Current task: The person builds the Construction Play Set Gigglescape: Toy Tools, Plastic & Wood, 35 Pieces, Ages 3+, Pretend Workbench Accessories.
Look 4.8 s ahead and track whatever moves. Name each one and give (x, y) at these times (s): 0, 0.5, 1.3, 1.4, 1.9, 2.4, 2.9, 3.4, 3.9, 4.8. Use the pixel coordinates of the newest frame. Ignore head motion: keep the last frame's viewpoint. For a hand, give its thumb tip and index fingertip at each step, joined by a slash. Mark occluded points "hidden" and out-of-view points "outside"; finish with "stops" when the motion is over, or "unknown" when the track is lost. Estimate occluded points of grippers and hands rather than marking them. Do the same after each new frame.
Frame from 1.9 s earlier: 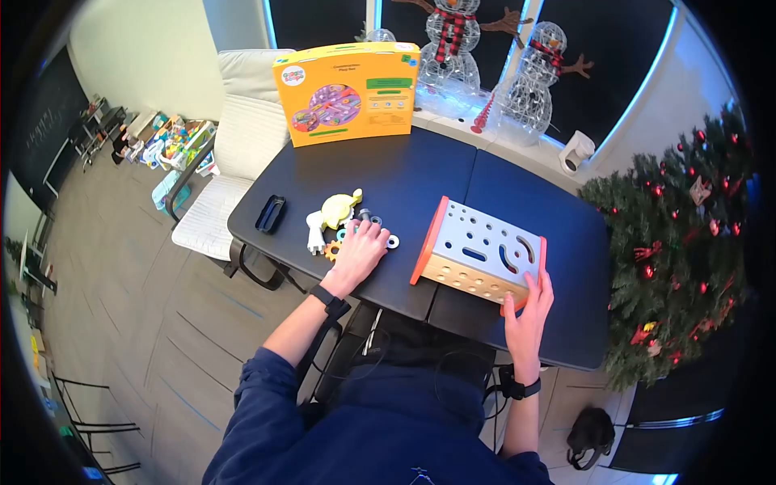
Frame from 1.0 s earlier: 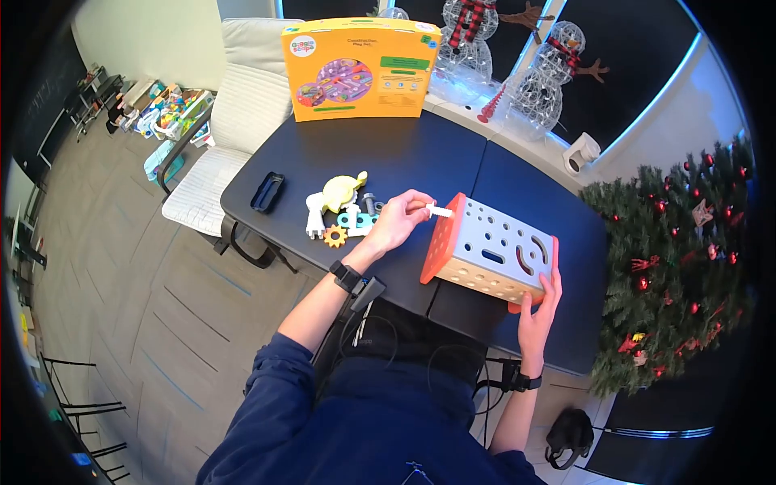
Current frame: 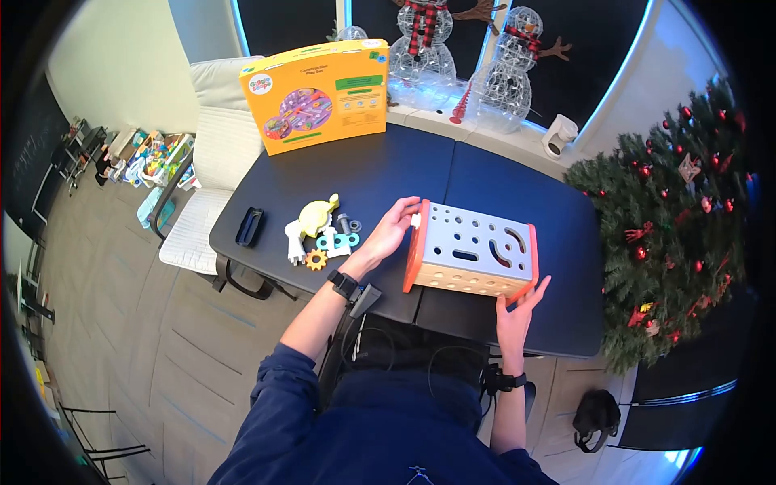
wooden toy toolbox with orange ends: (472, 251) (476, 249) (477, 271) (476, 268) (474, 261) (473, 258) (482, 259) (482, 259) (479, 259) (480, 266)
white toy bolt: (417, 221) (409, 224) (410, 280) (409, 280) (409, 274) (409, 274) (414, 274) (419, 274) (425, 275) hidden
white toy nut: (373, 244) (373, 244) (373, 244) (373, 244) (373, 244) (384, 243) (454, 246) (457, 263) (446, 272) (432, 278)
left hand: (411, 218)/(419, 199) (407, 224)/(421, 194) (407, 287)/(410, 259) (405, 290)/(406, 260) (370, 250)/(363, 238) (386, 251)/(377, 236) (452, 266)/(456, 235) (452, 273)/(451, 226) (438, 246)/(421, 226) (432, 268)/(416, 236)
right hand: (502, 295)/(544, 274) (527, 289)/(528, 283) (540, 261)/(544, 241) (538, 257)/(542, 237) (533, 247)/(538, 230) (532, 243)/(538, 228) (490, 257)/(484, 250) (459, 266)/(453, 258) (447, 274)/(448, 266) (434, 280)/(437, 274)

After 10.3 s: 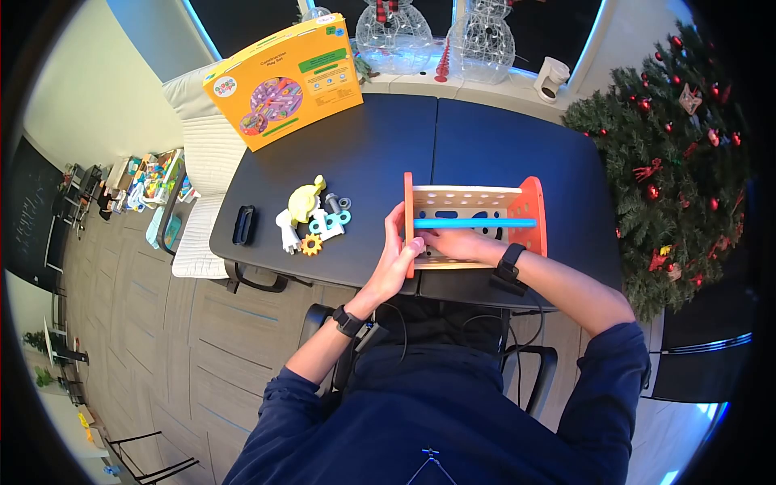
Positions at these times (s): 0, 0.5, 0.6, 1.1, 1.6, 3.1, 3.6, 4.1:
right hand: (418, 241)/(419, 235) (416, 245)/(416, 246) (416, 247)/(416, 247) (416, 252)/(415, 250) (415, 247)/(413, 247) (411, 244)/(407, 246) stops

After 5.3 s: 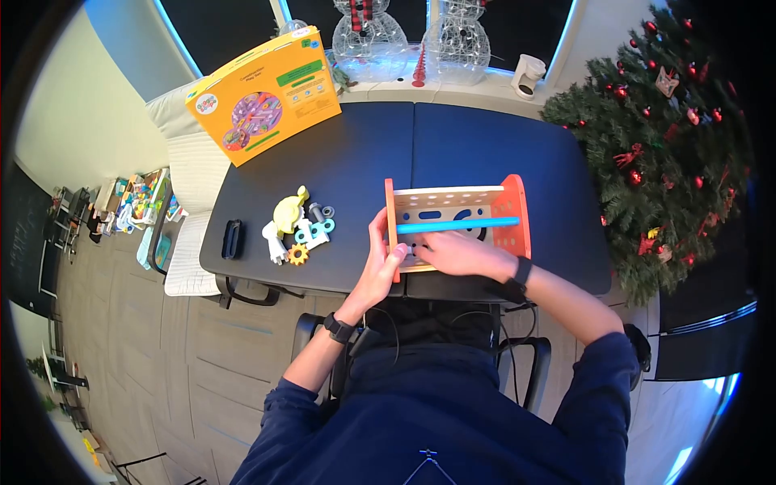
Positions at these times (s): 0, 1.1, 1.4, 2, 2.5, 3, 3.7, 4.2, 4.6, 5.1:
wooden toy toolbox with orange ends: (456, 226) (462, 183) (457, 197) (447, 190) (444, 197) stops
orange toy gear: (297, 255) (297, 255) (297, 255) (297, 255) (297, 255) (303, 253) hidden hidden hidden (410, 260)
white toy bolt: (318, 242) (318, 242) (318, 242) (318, 242) (318, 242) (318, 242) (335, 245) (361, 262) (392, 276) (424, 263)
left hand: (403, 245)/(388, 208) (389, 210)/(387, 182) (392, 233)/(390, 200) (384, 243)/(383, 218) (369, 247)/(368, 220) (307, 264)/(299, 245) (332, 257)/(321, 249) (351, 267)/(348, 258) (379, 277)/(380, 265) (405, 263)/(410, 243)
right hand: (417, 250)/(418, 247) (534, 199)/(525, 194) (519, 221)/(517, 206) (499, 231)/(497, 216) (497, 245)/(496, 228) (466, 298)/(462, 279) (450, 303)/(445, 285) (402, 286)/(398, 271) (398, 285)/(405, 275) (431, 274)/(438, 269)

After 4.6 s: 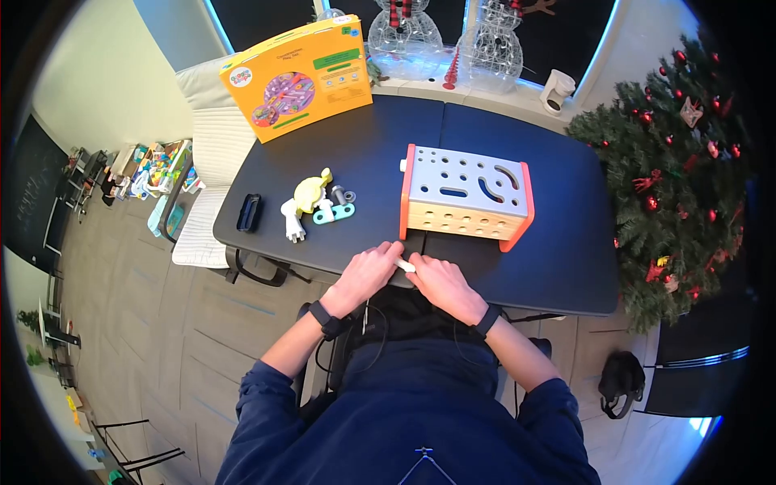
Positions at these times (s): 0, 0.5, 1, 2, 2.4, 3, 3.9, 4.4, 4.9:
orange toy gear: hidden (427, 251) (437, 245) (448, 242) (448, 237) (449, 233) (450, 221) stops
white toy bolt: (406, 266) (440, 255) (441, 259) (451, 233) (448, 228) stops
left hand: (393, 266)/(396, 254) (421, 254)/(428, 235) (428, 257)/(440, 233) (439, 249)/(440, 236) (439, 249)/(439, 230) (446, 247)/(451, 193) (441, 229)/(445, 193) stops
right hand: (411, 275)/(418, 266) (446, 267)/(453, 263) (446, 266)/(452, 268) (450, 253)/(455, 242) (449, 247)/(450, 230) (450, 241)/(448, 225) (451, 229)/(449, 214) (459, 236)/(458, 214) (451, 241)/(460, 211)

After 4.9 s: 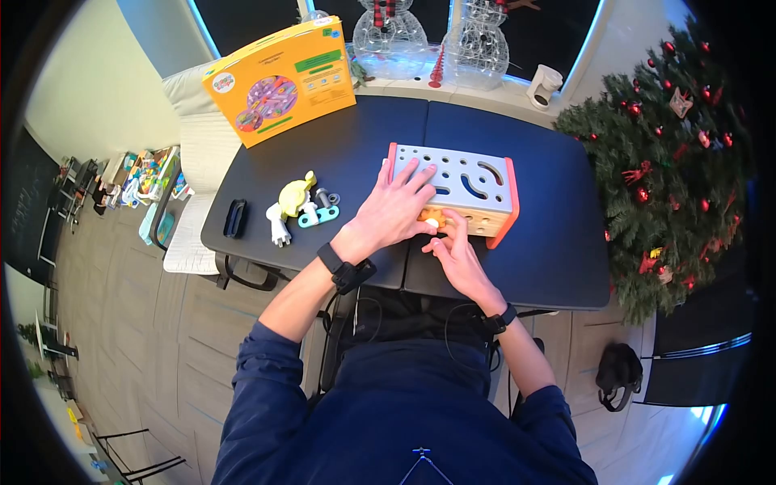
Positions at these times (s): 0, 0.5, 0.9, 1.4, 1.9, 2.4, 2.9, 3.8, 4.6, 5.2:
gray toy bolt: (324, 198) hidden hidden hidden (459, 238) (465, 231) (464, 276) (464, 256) (472, 226) (468, 218)
left hand: (429, 227)/(426, 191) (369, 173)/(371, 154) (331, 202)/(331, 194) (341, 197)/(336, 175) (448, 266)/(461, 246) (442, 258)/(452, 229) (448, 275)/(454, 260) (461, 266)/(454, 252) (438, 258)/(439, 240) (435, 260)/(439, 246)
right hand: (435, 240)/(444, 209) (444, 246)/(455, 213) (445, 251)/(446, 225) (452, 254)/(448, 236) (464, 235)/(448, 254) (470, 246)/(471, 236) (465, 263)/(466, 258) (467, 259)/(470, 252) (477, 241)/(482, 221) (470, 226)/(482, 196)

